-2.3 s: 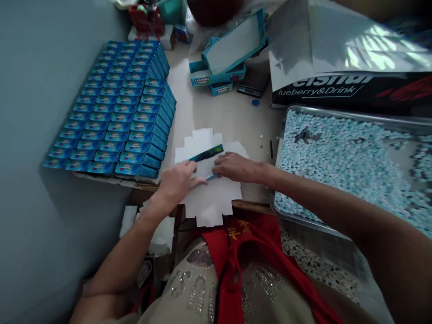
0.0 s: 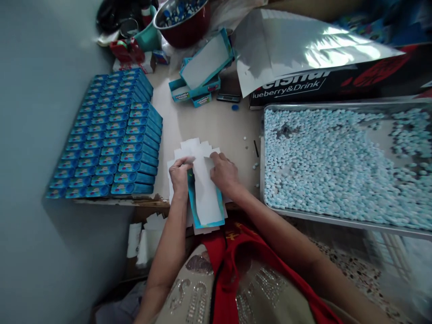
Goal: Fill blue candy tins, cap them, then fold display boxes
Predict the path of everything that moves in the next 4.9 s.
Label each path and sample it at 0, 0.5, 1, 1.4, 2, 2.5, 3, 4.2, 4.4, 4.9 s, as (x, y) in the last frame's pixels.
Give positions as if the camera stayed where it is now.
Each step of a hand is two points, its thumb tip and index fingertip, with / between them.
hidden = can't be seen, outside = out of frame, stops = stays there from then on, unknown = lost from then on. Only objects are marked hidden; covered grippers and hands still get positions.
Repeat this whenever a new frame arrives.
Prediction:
blue cardboard display box with white inside: (205, 190) (214, 204) (213, 205) (213, 206) (215, 206) (209, 203) (209, 207) (191, 81) (183, 53) (193, 19)
left hand: (192, 166)/(193, 158) (199, 175)/(204, 171) (198, 177)/(195, 171) (193, 178)/(201, 175) (201, 175)/(202, 173) (190, 177)/(198, 173) (197, 187)/(197, 192) (181, 166)/(181, 160) (187, 168)/(190, 166) (189, 170)/(181, 142)
right hand: (217, 169)/(210, 160) (220, 174)/(213, 171) (217, 173)/(211, 163) (218, 179)/(213, 167) (210, 173)/(210, 171) (207, 169)/(209, 170) (210, 186)/(208, 191) (208, 87)/(208, 91) (200, 61)/(202, 61) (207, 41)/(209, 43)

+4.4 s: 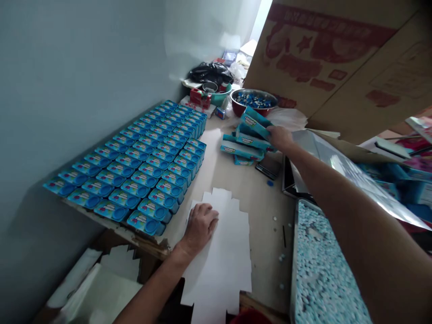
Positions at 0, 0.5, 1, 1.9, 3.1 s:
blue cardboard display box with white inside: (255, 124) (276, 112) (275, 136) stops
blue cardboard display box with white inside: (217, 255) (217, 255) (238, 257) (267, 314) (279, 307)
left hand: (216, 218)/(218, 217) (212, 218)/(219, 187) (217, 199)/(224, 186) (219, 230)/(221, 208) (230, 233)/(233, 224)
right hand: (269, 137)/(267, 136) (282, 130)/(280, 130) unknown

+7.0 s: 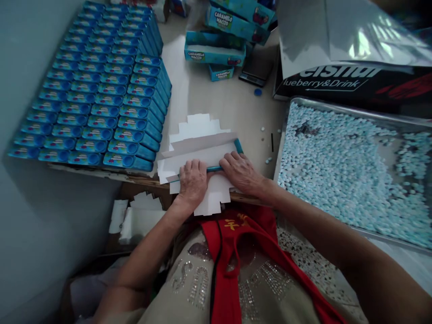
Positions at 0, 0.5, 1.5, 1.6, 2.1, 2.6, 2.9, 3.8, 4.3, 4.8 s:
blue cardboard display box with white inside: (201, 157) (215, 158) (204, 152) (203, 153) (202, 157) (217, 179) (217, 185) (211, 189) stops
left hand: (213, 173)/(206, 170) (200, 169)/(205, 174) (194, 154)/(189, 160) (197, 162)/(190, 168) (197, 173)/(187, 176) (200, 155)/(185, 143) (193, 159)/(196, 150) (195, 149)/(195, 151) (190, 145)/(184, 138) (198, 147)/(198, 148)
right hand: (221, 169)/(223, 169) (243, 175)/(223, 172) (209, 166)/(205, 162) (211, 168)/(207, 165) (201, 171)/(207, 168) (232, 157)/(222, 143) (224, 158)/(216, 149) (215, 155)/(211, 159) (220, 158)/(215, 145) (219, 159)/(212, 156)

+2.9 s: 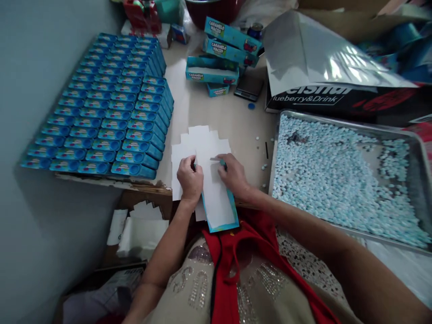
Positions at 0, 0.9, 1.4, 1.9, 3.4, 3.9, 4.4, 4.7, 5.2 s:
blue cardboard display box with white inside: (217, 191) (211, 196) (212, 196) (213, 195) (219, 96) (247, 23) stops
blue cardboard display box with white inside: (191, 157) (191, 157) (191, 157) (191, 157) (191, 157) (202, 175) (210, 184) stops
left hand: (194, 167)/(196, 158) (196, 158)/(196, 160) (191, 154)/(185, 148) (199, 155)/(198, 157) (182, 140)/(179, 135) (193, 132)/(192, 130) unknown
right hand: (222, 166)/(215, 157) (215, 163)/(211, 167) (219, 166)/(214, 154) (218, 167)/(212, 164) (250, 85)/(252, 84) (236, 69)/(246, 50) (232, 147)/(235, 141) (229, 157)/(222, 158) (223, 149)/(217, 154)

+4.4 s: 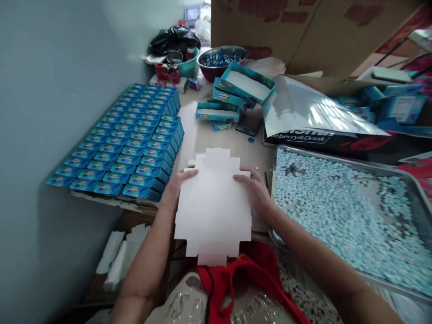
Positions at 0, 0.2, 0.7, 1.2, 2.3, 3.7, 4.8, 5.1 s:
blue cardboard display box with white inside: (214, 209) (218, 211) (218, 204) (218, 202) (217, 203) (214, 211) (210, 195) (210, 188)
right hand: (236, 176)/(239, 170) (233, 184)/(227, 184) (228, 176)/(223, 180) (226, 176)/(215, 174) (209, 166)/(219, 174) (215, 170)/(220, 178) (212, 165)/(215, 168) (242, 174)/(248, 181)

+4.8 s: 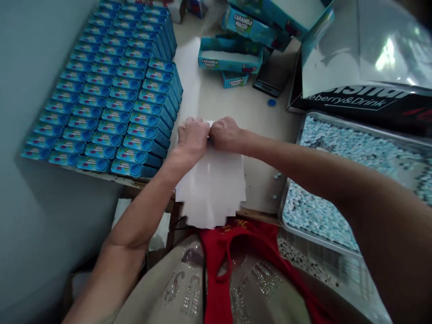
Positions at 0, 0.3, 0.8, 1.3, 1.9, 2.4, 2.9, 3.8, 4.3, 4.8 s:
blue cardboard display box with white inside: (211, 178) (211, 165) (211, 162) (210, 162) (223, 164) (224, 148) (218, 142) (212, 160) (226, 182) (220, 196)
left hand: (206, 136)/(208, 137) (224, 188)/(221, 187) (219, 164)/(211, 175) (220, 177)/(213, 176) (207, 172)/(214, 179) (212, 154)/(215, 148) (209, 150)/(205, 152) (213, 178)/(206, 176) (205, 156)/(188, 141) (204, 159)/(202, 159)
right hand: (214, 137)/(218, 139) (250, 149)/(256, 158) (240, 173)/(233, 165) (229, 174)/(230, 173) (256, 176)/(237, 172) (235, 161)/(225, 160) (223, 146)/(218, 147) (224, 169)/(223, 171) (234, 158)/(235, 143) (231, 168)/(226, 166)

